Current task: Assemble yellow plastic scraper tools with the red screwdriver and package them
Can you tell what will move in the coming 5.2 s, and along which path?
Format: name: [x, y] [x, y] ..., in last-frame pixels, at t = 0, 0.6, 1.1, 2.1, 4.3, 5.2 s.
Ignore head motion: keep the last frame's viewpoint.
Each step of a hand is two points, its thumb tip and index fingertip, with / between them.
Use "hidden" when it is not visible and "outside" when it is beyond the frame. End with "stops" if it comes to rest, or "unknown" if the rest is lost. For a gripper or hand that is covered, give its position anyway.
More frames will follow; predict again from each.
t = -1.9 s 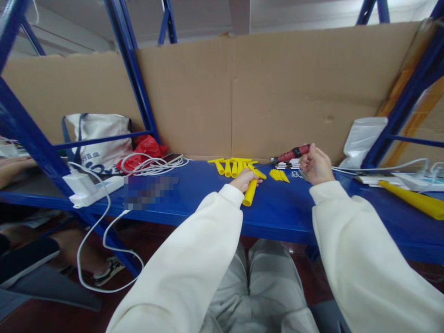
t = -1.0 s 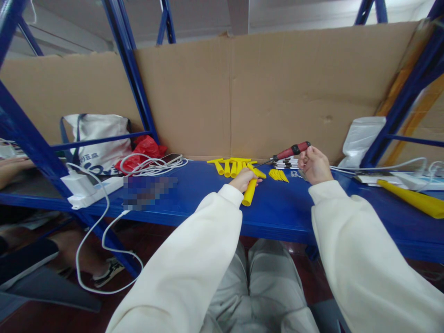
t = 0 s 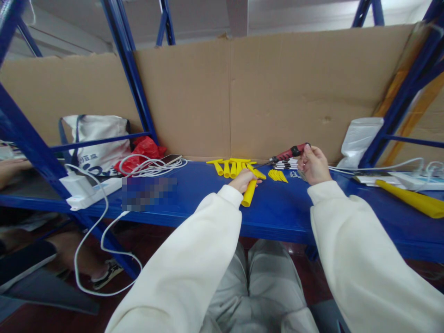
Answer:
yellow plastic scraper: [251, 187] [251, 187] [251, 187] [248, 180] [248, 182] [247, 170]
red and black screwdriver: [288, 154] [288, 155] [289, 154] [277, 173] [267, 181] [267, 181]
black and white packaging card: hidden hidden hidden [317, 169] [310, 153] [272, 162]
left hand: [259, 180]/[258, 170] [258, 180]/[258, 170] [259, 179]/[258, 170] [253, 173]/[252, 160] [251, 170]/[246, 164] [235, 160]/[230, 163]
right hand: [302, 142]/[306, 150] [300, 144]/[302, 148] [301, 145]/[306, 151] [282, 163]/[288, 168] [312, 154]/[322, 157] [279, 165]/[285, 165]

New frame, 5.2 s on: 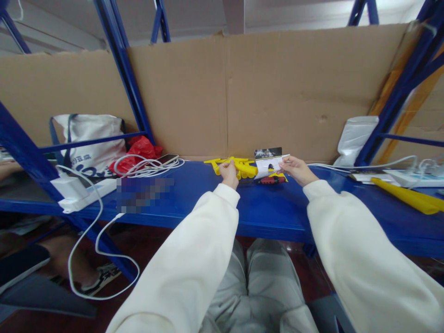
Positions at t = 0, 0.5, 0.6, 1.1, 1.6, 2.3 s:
yellow plastic scraper: [245, 169] [262, 175] [267, 176] [269, 185] [264, 184] [268, 187]
black and white packaging card: [269, 161] [258, 164] [259, 163] [265, 158] [264, 158] [261, 159]
right hand: [276, 164]/[282, 164] [267, 164]/[274, 166] [267, 163]/[276, 165] [271, 160]/[280, 163] [272, 160]/[282, 164] [269, 162]/[277, 165]

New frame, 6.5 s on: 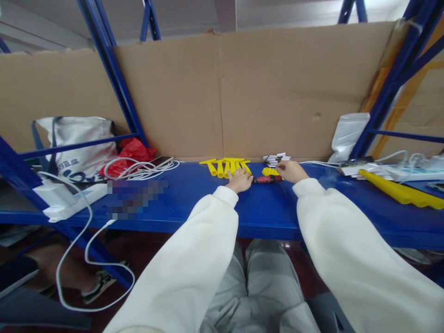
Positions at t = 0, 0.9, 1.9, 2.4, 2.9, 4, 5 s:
yellow T-shaped scraper handle: [246, 168] [264, 157] [257, 167] [252, 174] stops
metal scraper blade: hidden hidden hidden hidden [299, 173] [294, 164] [263, 169]
left hand: [251, 176]/[253, 175] [252, 150]/[255, 149] [253, 173]/[251, 171] stops
right hand: [277, 168]/[274, 170] [283, 152]/[280, 157] [265, 166]/[266, 163] [271, 167]/[267, 168] [298, 171]/[308, 174] [289, 164]/[295, 168] [265, 172]/[270, 173]

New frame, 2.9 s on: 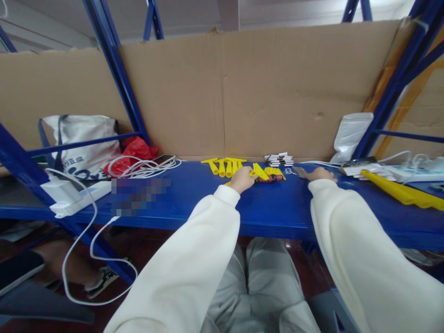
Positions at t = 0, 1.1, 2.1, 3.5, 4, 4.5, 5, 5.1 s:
yellow T-shaped scraper handle: [253, 173] [253, 173] [252, 172] [258, 173] [263, 177] stops
metal scraper blade: [300, 172] [296, 164] [265, 168] [267, 172] [276, 176] [274, 172] [270, 171] [270, 171]
left hand: [255, 176]/[253, 172] [255, 176]/[254, 172] [254, 174]/[252, 172] [258, 175]/[264, 168] [266, 178]/[274, 173] [263, 176]/[269, 168] [261, 176]/[265, 169] [261, 176]/[266, 169]
right hand: [300, 170]/[310, 174] [291, 163]/[297, 168] [267, 171]/[272, 172] [265, 173]/[270, 176] [267, 167]/[274, 171] [278, 164]/[275, 167] [283, 176]/[280, 177] [283, 176]/[281, 177]

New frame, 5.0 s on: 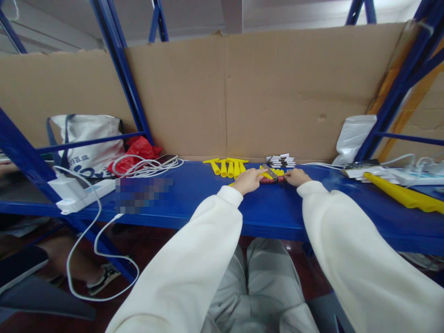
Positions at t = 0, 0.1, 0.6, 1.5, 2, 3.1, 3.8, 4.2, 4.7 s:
small yellow clamp plate: [280, 173] [280, 173] [280, 173] [288, 165] [284, 168] [271, 174] stops
right hand: [284, 177]/[281, 178] [284, 177]/[282, 179] [281, 179]/[283, 180] [295, 161]/[292, 162] [285, 164]/[285, 162] [267, 172]/[269, 168] [264, 172]/[272, 172] [263, 172]/[273, 170] [296, 173]/[293, 172]

